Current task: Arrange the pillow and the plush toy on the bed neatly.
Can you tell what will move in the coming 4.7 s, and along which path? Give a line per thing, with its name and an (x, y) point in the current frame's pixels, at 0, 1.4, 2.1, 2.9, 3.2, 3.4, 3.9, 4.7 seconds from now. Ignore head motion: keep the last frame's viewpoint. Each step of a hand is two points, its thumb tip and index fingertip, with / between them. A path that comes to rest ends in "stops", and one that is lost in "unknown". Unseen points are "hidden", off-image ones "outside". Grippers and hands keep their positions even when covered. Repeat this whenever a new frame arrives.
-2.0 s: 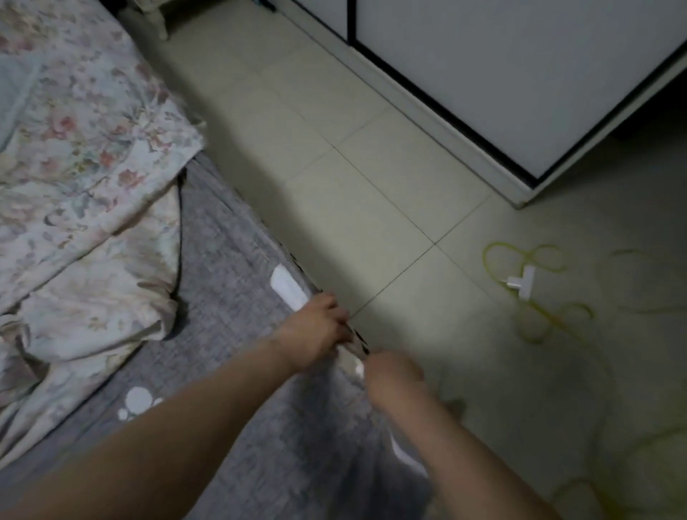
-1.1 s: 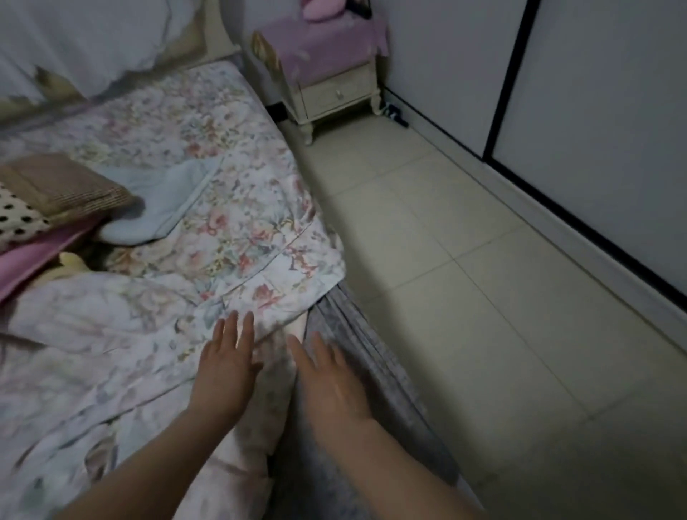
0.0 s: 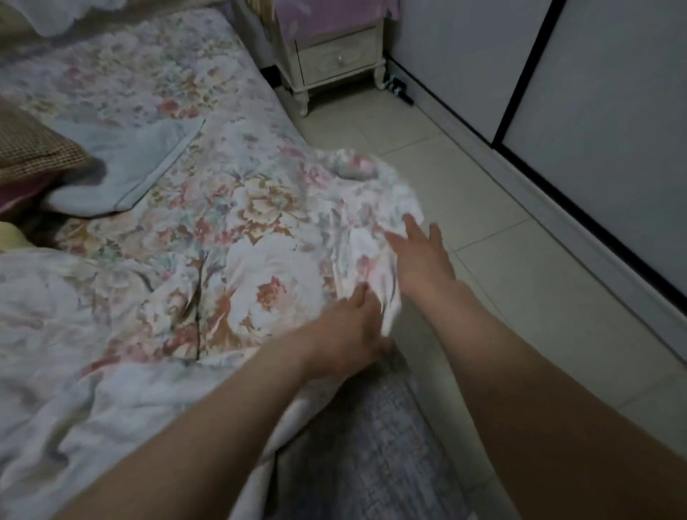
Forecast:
floral bed sheet: (193, 257) (198, 286) (146, 458) outside outside outside outside outside
left hand: (395, 335)/(376, 300) (300, 437)/(321, 366) outside outside outside outside outside unknown
right hand: (403, 250)/(389, 225) (333, 460)/(330, 389) outside outside outside outside outside outside

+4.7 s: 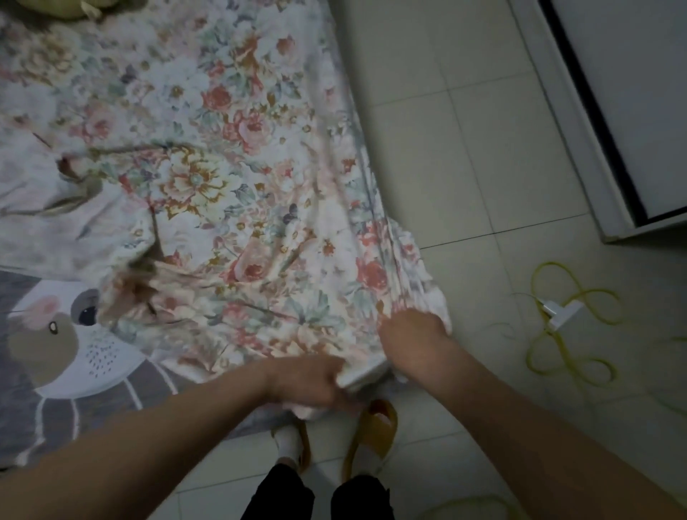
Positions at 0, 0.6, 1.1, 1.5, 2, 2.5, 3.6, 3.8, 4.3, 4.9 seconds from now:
floral bed sheet: (193, 172) (248, 199) (234, 197) (184, 185) (171, 216) (32, 189) (207, 95) stops
left hand: (361, 402)/(365, 387) (358, 456)/(384, 433) (353, 366)/(369, 338) (241, 334)/(256, 321) (182, 465)/(187, 439) (95, 456)/(108, 413) outside outside outside outside
right hand: (393, 328)/(386, 328) (419, 394)/(412, 389) (404, 312)/(401, 295) (352, 377)/(337, 362) (219, 436)/(222, 433) (111, 408)/(100, 364) outside outside outside outside

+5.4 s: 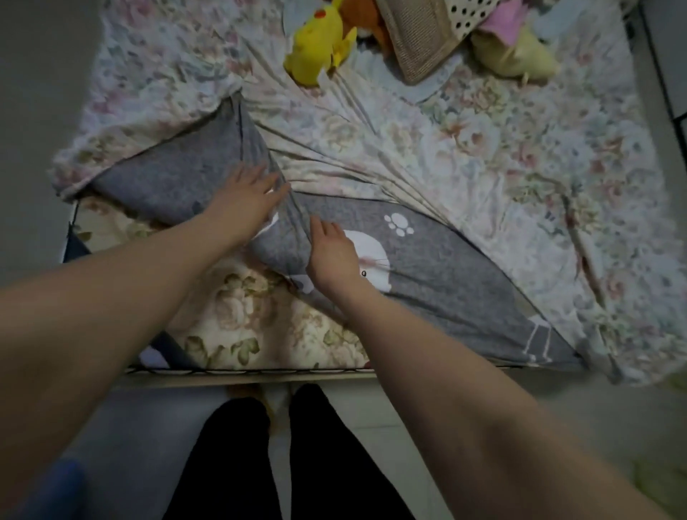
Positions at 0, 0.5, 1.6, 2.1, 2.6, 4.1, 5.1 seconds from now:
floral bed sheet: (429, 139) (429, 139) (429, 139) (159, 106) (99, 85) (199, 158) (238, 197)
gray cartoon-print blanket: (360, 252) (314, 235) (276, 282) (198, 307) (173, 282) (518, 346) (518, 346)
left hand: (266, 208)/(283, 179) (253, 189)/(273, 170) (129, 319)/(148, 299) (78, 282)/(87, 265) outside (147, 278)/(151, 277) (244, 348)/(235, 344)
right hand: (310, 260)/(318, 214) (299, 230)/(306, 204) (203, 317)/(177, 292) (89, 214)/(97, 209) (118, 127)/(125, 146) (199, 264)/(182, 245) (283, 316)/(273, 302)

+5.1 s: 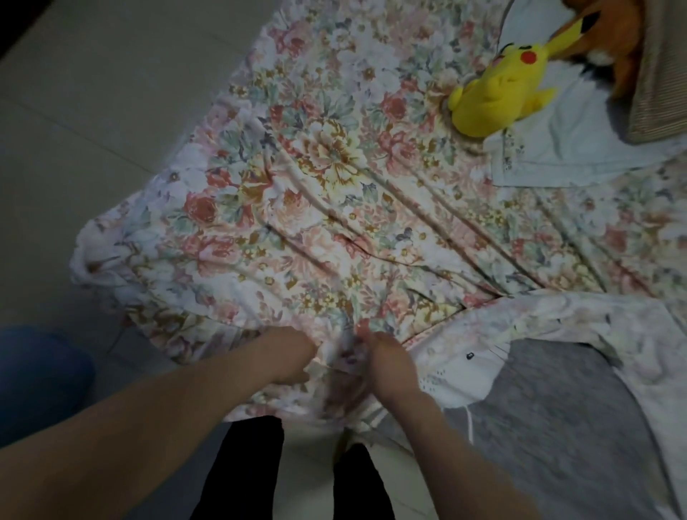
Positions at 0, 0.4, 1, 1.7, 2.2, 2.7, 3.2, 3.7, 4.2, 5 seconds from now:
floral bed sheet: (386, 193) (410, 222) (481, 292) (610, 369) (614, 356) outside outside outside outside outside
left hand: (314, 376)/(304, 362) (406, 383)/(407, 366) (442, 437)/(434, 430) (498, 508)/(489, 495) (639, 515)/(645, 488) outside outside/(651, 512) outside outside outside
right hand: (373, 358)/(366, 332) (442, 355)/(430, 341) (512, 446)/(504, 416) outside outside/(673, 491) outside outside outside outside outside

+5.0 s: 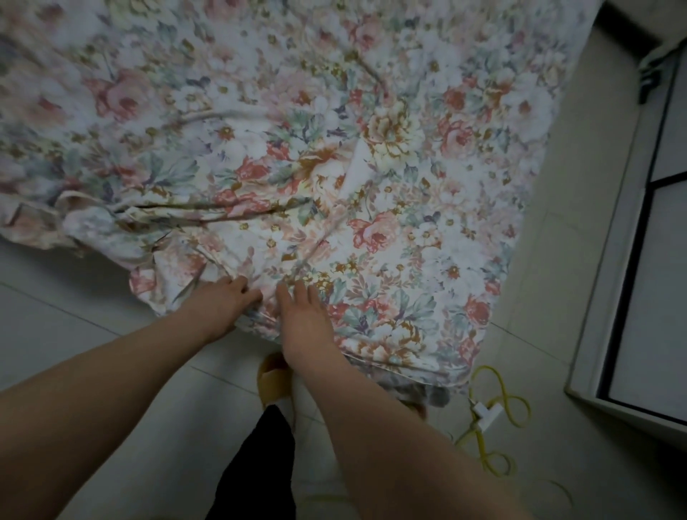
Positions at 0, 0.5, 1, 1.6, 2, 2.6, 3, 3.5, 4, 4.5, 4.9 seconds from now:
floral bed sheet: (301, 150) (283, 141) (280, 161) (263, 167) (281, 178) (261, 173) (253, 151) (165, 131) (150, 143) (48, 102) outside
left hand: (237, 319)/(257, 293) (240, 326)/(256, 292) (177, 258)/(157, 241) (161, 271)/(155, 297) (164, 258)/(121, 263) (11, 254)/outside (82, 282)/(76, 288) (10, 239)/(34, 238) outside outside outside
right hand: (292, 333)/(284, 277) (301, 302)/(293, 256) (293, 307)/(283, 297) (278, 305)/(269, 304) (286, 303)/(273, 310) (281, 306)/(267, 310) (225, 278)/(182, 261) (53, 249)/(59, 233) (33, 285)/outside (41, 327)/(34, 324) outside

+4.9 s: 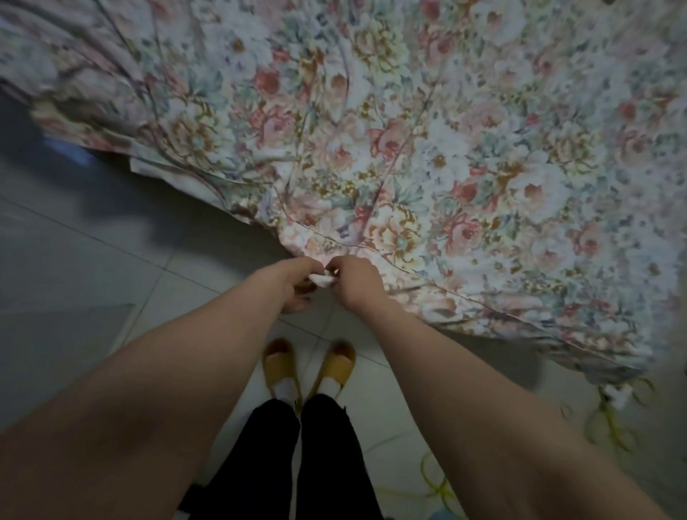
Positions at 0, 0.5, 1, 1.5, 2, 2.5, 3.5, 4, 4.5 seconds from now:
floral bed sheet: (386, 139) (381, 115) (422, 25) (422, 25) (422, 25) (422, 25) (422, 25) outside outside
left hand: (326, 277)/(326, 279) (266, 206)/(271, 210) (240, 229)/(236, 189) (322, 199)/(363, 154) (447, 233)/(518, 199) (552, 317)/(632, 285) outside outside (679, 338)/(681, 340)
right hand: (334, 280)/(327, 271) (361, 291)/(356, 286) (328, 302)/(316, 263) (427, 262)/(452, 212) (561, 339)/(613, 271) (666, 417)/outside outside outside/(682, 354) (682, 348)/(666, 342)

